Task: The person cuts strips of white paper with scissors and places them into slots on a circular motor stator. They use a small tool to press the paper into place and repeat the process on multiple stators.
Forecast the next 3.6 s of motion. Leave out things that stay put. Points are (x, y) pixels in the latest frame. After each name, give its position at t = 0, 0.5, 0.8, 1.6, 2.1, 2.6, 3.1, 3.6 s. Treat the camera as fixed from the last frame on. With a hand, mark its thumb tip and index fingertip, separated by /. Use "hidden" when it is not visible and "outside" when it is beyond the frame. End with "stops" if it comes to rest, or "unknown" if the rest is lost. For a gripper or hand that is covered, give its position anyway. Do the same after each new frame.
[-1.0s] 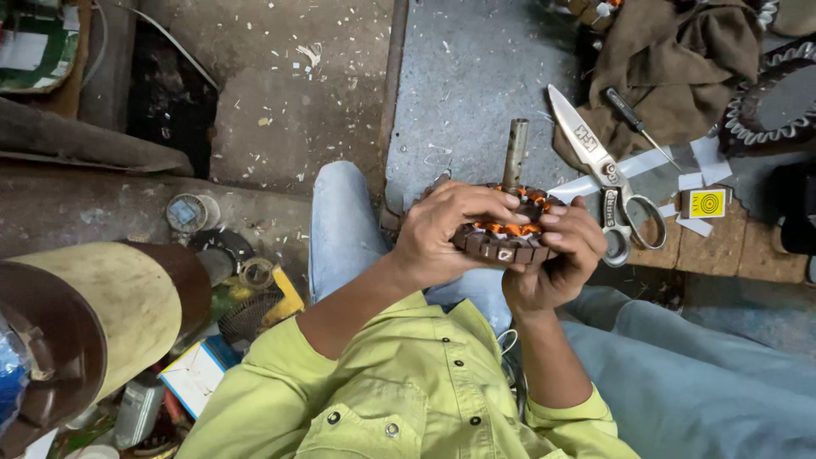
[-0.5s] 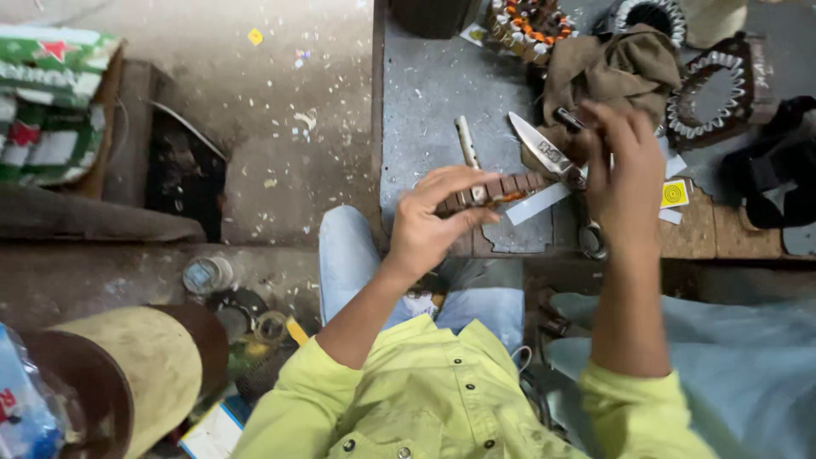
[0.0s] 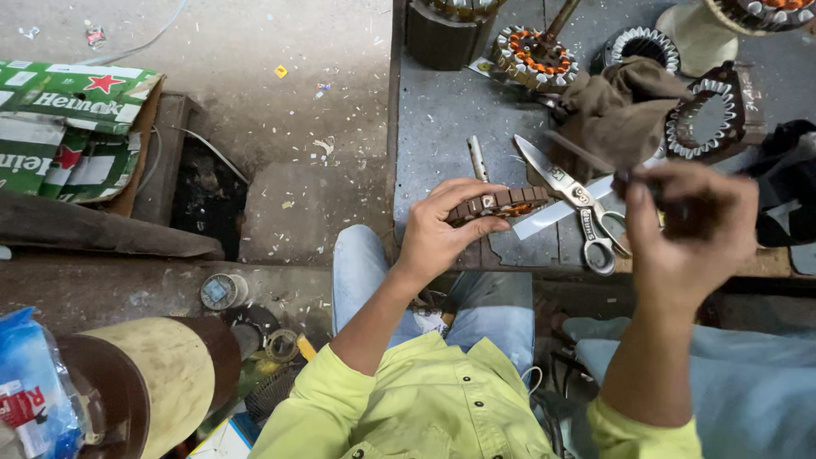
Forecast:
motor stator with copper windings and metal shaft: (498, 205) (499, 203) (500, 206) (497, 195) (483, 176) (478, 197) (487, 201) (481, 195)
small black-handled screwdriver: (618, 175) (529, 237) (517, 226) (539, 265) (551, 287) (622, 231) (580, 192) (572, 198)
left hand: (501, 225)/(496, 187) (504, 225)/(498, 188) (504, 226)/(499, 191) (498, 212)/(491, 179) (498, 183)/(468, 136) (483, 215)/(472, 178) (495, 220)/(488, 183) (489, 206)/(483, 179)
right hand: (620, 188)/(653, 186) (540, 263)/(539, 233) (529, 258)/(527, 227) (521, 261)/(516, 203) (548, 295)/(550, 255) (584, 228)/(596, 215) (537, 191)/(574, 181) (536, 192)/(570, 187)

